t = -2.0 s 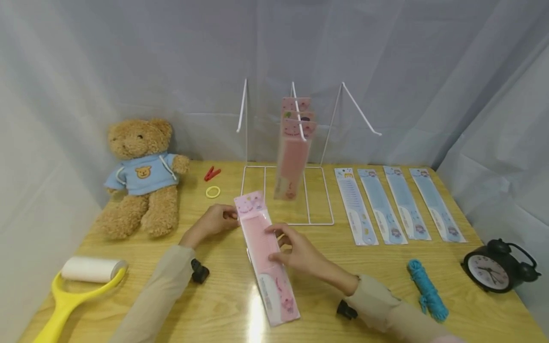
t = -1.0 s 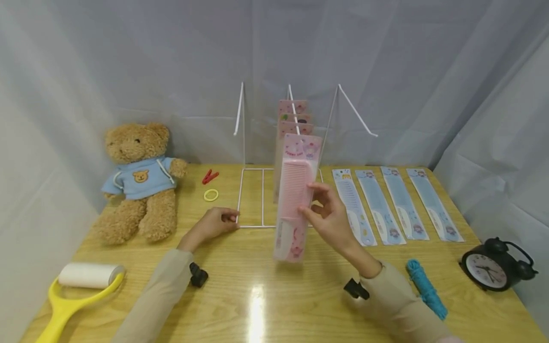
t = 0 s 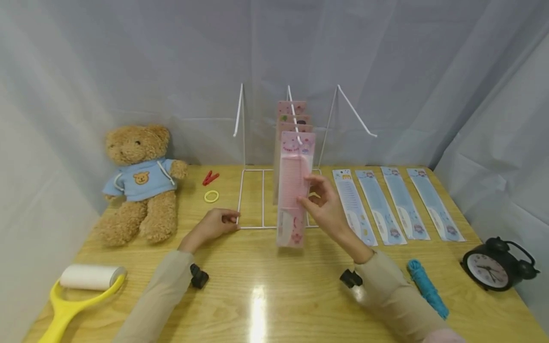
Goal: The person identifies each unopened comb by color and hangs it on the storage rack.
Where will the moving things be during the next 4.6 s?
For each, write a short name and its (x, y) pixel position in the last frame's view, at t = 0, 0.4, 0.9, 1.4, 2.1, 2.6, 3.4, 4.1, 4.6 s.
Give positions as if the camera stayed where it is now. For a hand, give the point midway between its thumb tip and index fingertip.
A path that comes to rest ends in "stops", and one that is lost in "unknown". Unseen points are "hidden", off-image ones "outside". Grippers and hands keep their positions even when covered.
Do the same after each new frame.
packaged pink comb: (294, 192) (292, 187) (292, 178) stops
right hand: (294, 188) (294, 187) (295, 188) (303, 188) (330, 193) (342, 200) (342, 208) (345, 202) (350, 196)

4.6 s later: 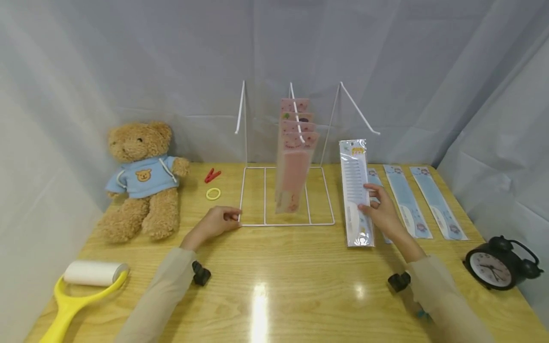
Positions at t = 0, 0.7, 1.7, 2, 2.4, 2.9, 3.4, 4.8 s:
packaged lavender-blue wide-tooth comb: (356, 193) (365, 196) (359, 179) (353, 172) (344, 155) (340, 142) (339, 140) (335, 133)
right hand: (352, 195) (357, 206) (351, 190) (345, 181) (338, 166) (336, 153) (334, 150) (349, 165)

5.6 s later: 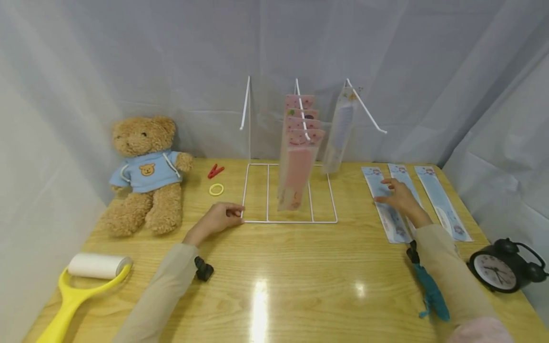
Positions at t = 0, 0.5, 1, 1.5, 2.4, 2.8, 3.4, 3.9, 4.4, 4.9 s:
packaged light blue comb: (385, 205) (385, 205) (384, 202) (384, 197) (379, 176) (381, 181) (378, 196) (374, 189) (365, 184) (356, 165)
right hand: (367, 189) (367, 194) (366, 196) (373, 188) (372, 173) (373, 180) (373, 198) (369, 193) (360, 185) (350, 166)

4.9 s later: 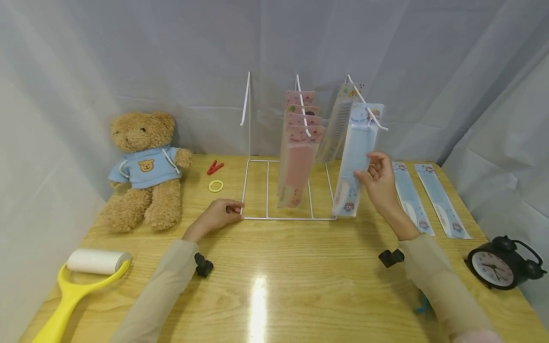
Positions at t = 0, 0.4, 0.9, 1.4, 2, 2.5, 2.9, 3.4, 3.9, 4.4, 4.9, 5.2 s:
packaged light blue comb: (357, 162) (351, 150) (350, 144) (346, 142) (344, 136) stops
packaged light blue comb: (410, 198) (410, 198) (410, 198) (410, 198) (410, 198) (410, 198) (410, 198) (410, 198) (412, 199) (416, 199) (415, 190) (410, 180)
right hand: (350, 164) (346, 153) (344, 150) (343, 155) (357, 154) (383, 172) (396, 190) (397, 198) (397, 199) (400, 199) (404, 187) (398, 183)

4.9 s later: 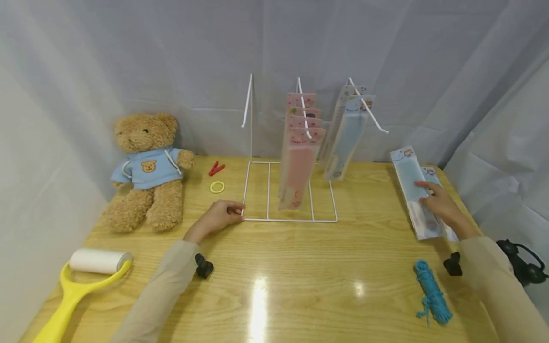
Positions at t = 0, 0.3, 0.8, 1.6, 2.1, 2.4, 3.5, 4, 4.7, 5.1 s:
packaged light blue comb: (416, 192) (411, 182) (412, 180) (373, 191) (364, 175) (360, 166) (351, 151) stops
packaged light blue comb: (432, 177) (432, 177) (432, 177) (432, 177) (432, 177) (432, 177) (432, 177) (432, 177) (432, 177) (433, 198)
right hand: (406, 189) (399, 185) (400, 191) (369, 199) (358, 184) (355, 175) (348, 174) (391, 184) (422, 200) (422, 203)

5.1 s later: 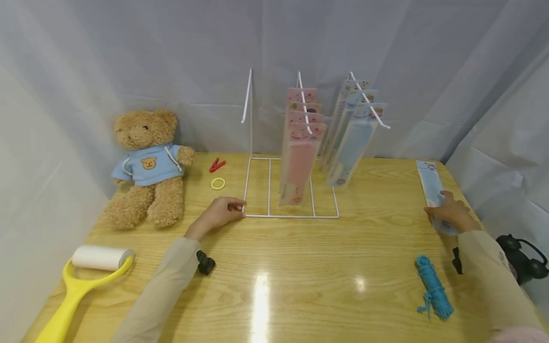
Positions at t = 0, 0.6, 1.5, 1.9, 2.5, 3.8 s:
packaged light blue comb: (436, 195) (432, 196) (427, 185) (421, 171) (399, 173) (372, 181)
right hand: (423, 198) (423, 200) (419, 189) (412, 180) (390, 194) (366, 197)

